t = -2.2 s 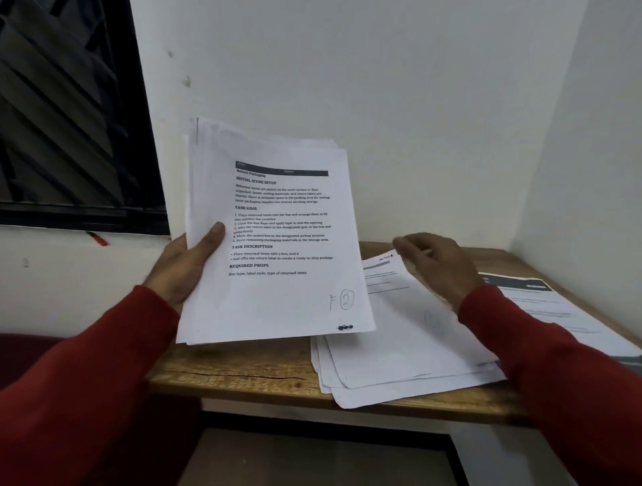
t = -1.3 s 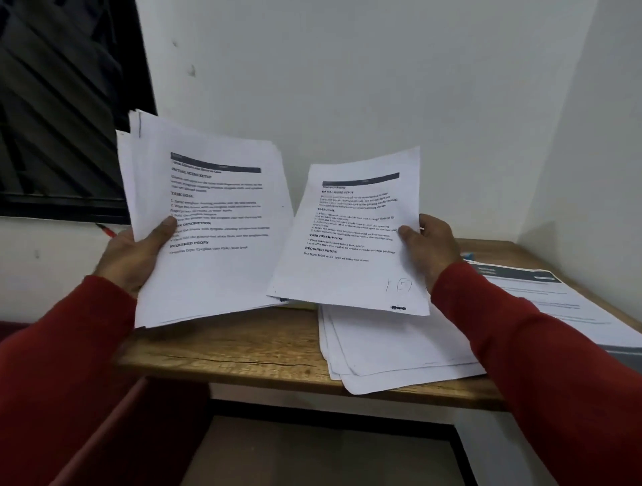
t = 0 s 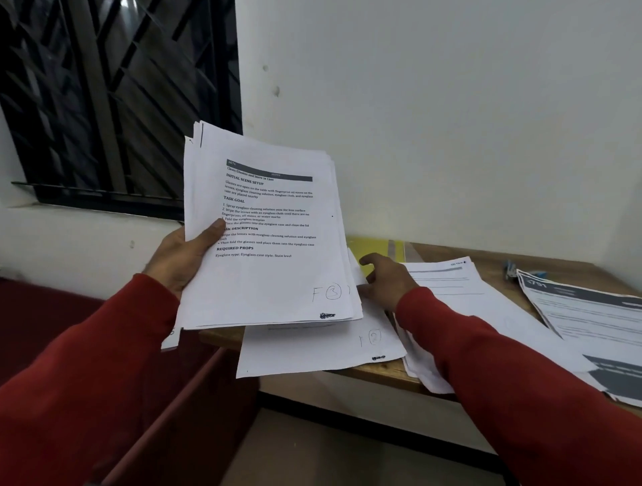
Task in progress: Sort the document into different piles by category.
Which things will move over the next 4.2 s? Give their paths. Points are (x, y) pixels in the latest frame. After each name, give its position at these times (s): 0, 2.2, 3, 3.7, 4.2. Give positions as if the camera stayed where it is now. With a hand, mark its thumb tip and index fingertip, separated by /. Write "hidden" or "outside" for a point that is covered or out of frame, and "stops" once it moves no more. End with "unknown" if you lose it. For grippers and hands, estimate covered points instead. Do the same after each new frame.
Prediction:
stack of printed documents: (266, 230) (329, 285) (329, 302) (320, 273) (318, 289)
Return Packaging text sheets: (326, 341) (370, 218) (359, 219) (456, 212) (393, 223)
left hand: (223, 221)/(226, 223) (295, 244)/(300, 245) (289, 251)/(299, 253) (276, 250)/(281, 250) (286, 253)/(290, 251)
right hand: (356, 288)/(362, 263) (423, 237)/(426, 243) (407, 246)/(408, 247) (496, 235)/(516, 216) (443, 249)/(430, 241)

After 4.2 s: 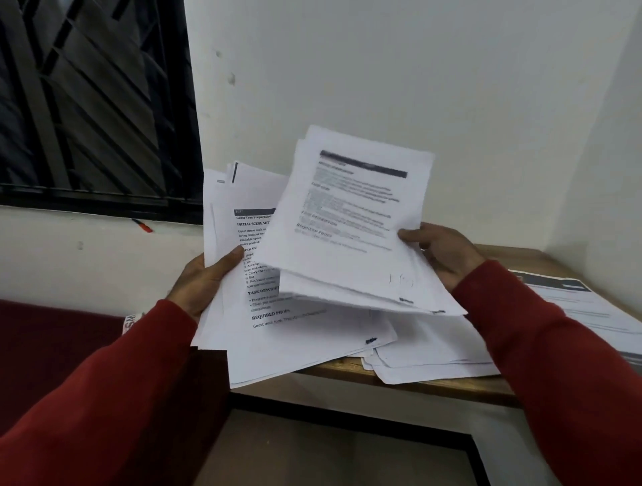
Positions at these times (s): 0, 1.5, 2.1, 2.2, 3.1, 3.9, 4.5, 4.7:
stack of printed documents: (276, 286) (265, 279) (259, 279) (283, 275) (228, 270) (230, 260) (271, 261) (292, 259)
Return Packaging text sheets: (351, 215) (312, 253) (349, 231) (380, 194) (320, 265) (315, 265) (377, 210) (410, 184)
right hand: (399, 241)/(388, 233) (365, 240)/(362, 240) (398, 229)/(400, 221) (416, 216)/(420, 208) (362, 249)/(368, 225) (361, 246)/(360, 242) (419, 218)/(422, 213) (438, 209)/(443, 206)

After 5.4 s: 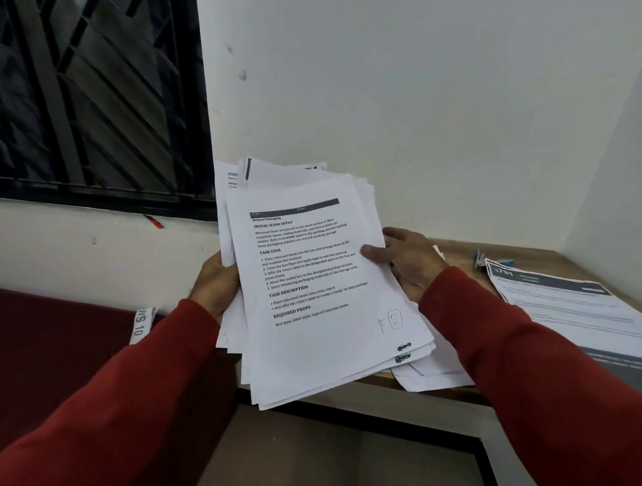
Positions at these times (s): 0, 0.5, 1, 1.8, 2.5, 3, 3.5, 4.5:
stack of printed documents: (233, 235) (233, 243) (237, 253) (262, 268) (260, 285) (250, 293) (277, 281) (255, 298)
Return Packaging text sheets: (316, 286) (321, 274) (319, 278) (342, 256) (350, 235) (334, 240) (373, 226) (339, 254)
left hand: (258, 256)/(261, 253) (257, 253)/(258, 250) (257, 246)/(265, 250) (263, 246)/(266, 247) (264, 258)/(246, 226) (263, 254)/(271, 263) (269, 259)/(266, 255) (268, 262)/(268, 244)
right hand: (359, 256)/(370, 236) (367, 249)/(368, 239) (364, 244)/(366, 242) (389, 236)/(389, 234) (397, 234)/(397, 229) (383, 238)/(380, 233) (422, 213)/(425, 220) (378, 241)/(377, 234)

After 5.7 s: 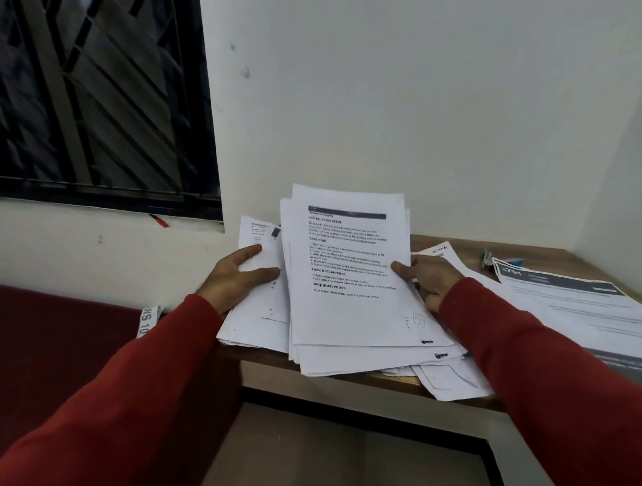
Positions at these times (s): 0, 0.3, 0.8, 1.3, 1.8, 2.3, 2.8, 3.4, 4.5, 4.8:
stack of printed documents: (266, 291) (264, 289) (232, 319) (232, 313) (251, 259) (240, 274) (241, 275) (288, 255) (140, 176) (242, 219)
Return Packaging text sheets: (356, 271) (358, 259) (297, 269) (305, 256) (353, 234) (340, 241) (336, 242) (424, 200) (345, 270) (299, 309)
washing machine task sheet: hidden hidden hidden hidden hidden hidden hidden (291, 250) (142, 165) (244, 211)
left hand: (275, 268)/(260, 247) (269, 280)/(256, 242) (231, 249)/(236, 239) (244, 253)/(247, 241) (245, 247)/(241, 235) (250, 247)/(249, 239) (249, 246)/(249, 235) (246, 251)/(246, 237) (103, 197)/(97, 185) (188, 230)/(181, 218)
right hand: (390, 267)/(388, 262) (394, 258)/(389, 254) (346, 234)/(346, 234) (353, 230)/(354, 229) (393, 226)/(396, 222) (381, 231)/(381, 228) (376, 235)/(375, 229) (458, 211)/(460, 206) (389, 259)/(388, 247) (344, 271)/(349, 256)

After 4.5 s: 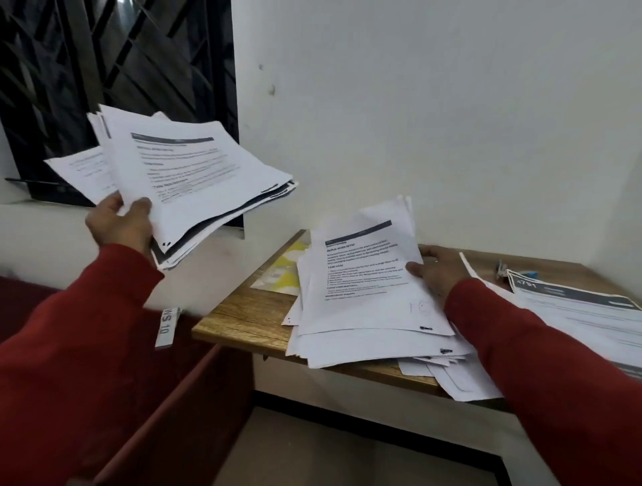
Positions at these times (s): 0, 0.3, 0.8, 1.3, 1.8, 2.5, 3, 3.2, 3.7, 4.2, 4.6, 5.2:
stack of printed documents: (181, 185) (270, 226) (319, 252) (269, 241) (263, 237) (369, 256) (431, 164) (424, 207) (498, 218) (470, 222) (478, 213) (457, 220)
Return Packaging text sheets: (366, 276) (321, 311) (315, 351) (315, 351) (315, 351) (315, 351) (315, 351) (315, 351) (320, 317) (310, 318) (337, 350) (337, 350)
washing machine task sheet: (186, 175) (274, 219) (334, 242) (383, 228) (354, 301) (369, 308) (369, 308) (369, 308) (348, 290) (308, 293) (291, 279) (291, 279)
left hand: (149, 203)/(144, 193) (221, 235)/(214, 223) (281, 242)/(276, 230) (226, 242)/(222, 231) (217, 237)/(214, 225) (329, 240)/(307, 211) (386, 172)/(376, 151) (388, 219)/(380, 199) (410, 363)/(416, 316) (387, 362)/(393, 327) (422, 242)/(409, 210) (423, 244)/(418, 245)
right hand: (407, 267)/(406, 256) (363, 278)/(367, 263) (380, 232)/(392, 235) (421, 235)/(423, 240) (363, 278)/(366, 274) (450, 209)/(414, 213) (485, 181)/(484, 164) (469, 233)/(470, 210) (528, 250)/(533, 230) (506, 245)/(511, 227) (515, 236)/(517, 216) (522, 237)/(517, 228)

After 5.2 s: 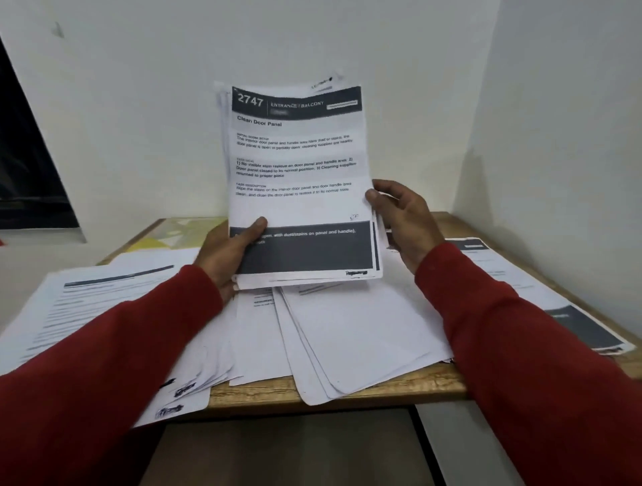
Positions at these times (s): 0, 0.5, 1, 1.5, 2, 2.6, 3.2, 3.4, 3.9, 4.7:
stack of printed documents: (301, 185) (306, 194) (304, 214) (314, 230) (315, 231) (280, 216) (260, 215) (257, 216) (249, 214) (247, 213)
3791 Kitchen task sheets: (522, 291) (522, 291) (522, 291) (486, 294) (474, 285) (402, 168) (378, 195) (377, 195) (363, 208) (362, 206)
left hand: (267, 220)/(267, 221) (268, 223)/(273, 219) (267, 228)/(273, 222) (283, 244)/(290, 240) (280, 244)/(287, 241) (255, 226)/(257, 224) stops
right hand: (368, 196)/(364, 187) (367, 200)/(367, 192) (378, 193)/(369, 204) (493, 278)/(523, 265) (487, 272)/(511, 252) (439, 184)/(446, 170) (406, 202)/(403, 190) (404, 202)/(400, 190) (393, 210)/(392, 198) (391, 210)/(399, 201)

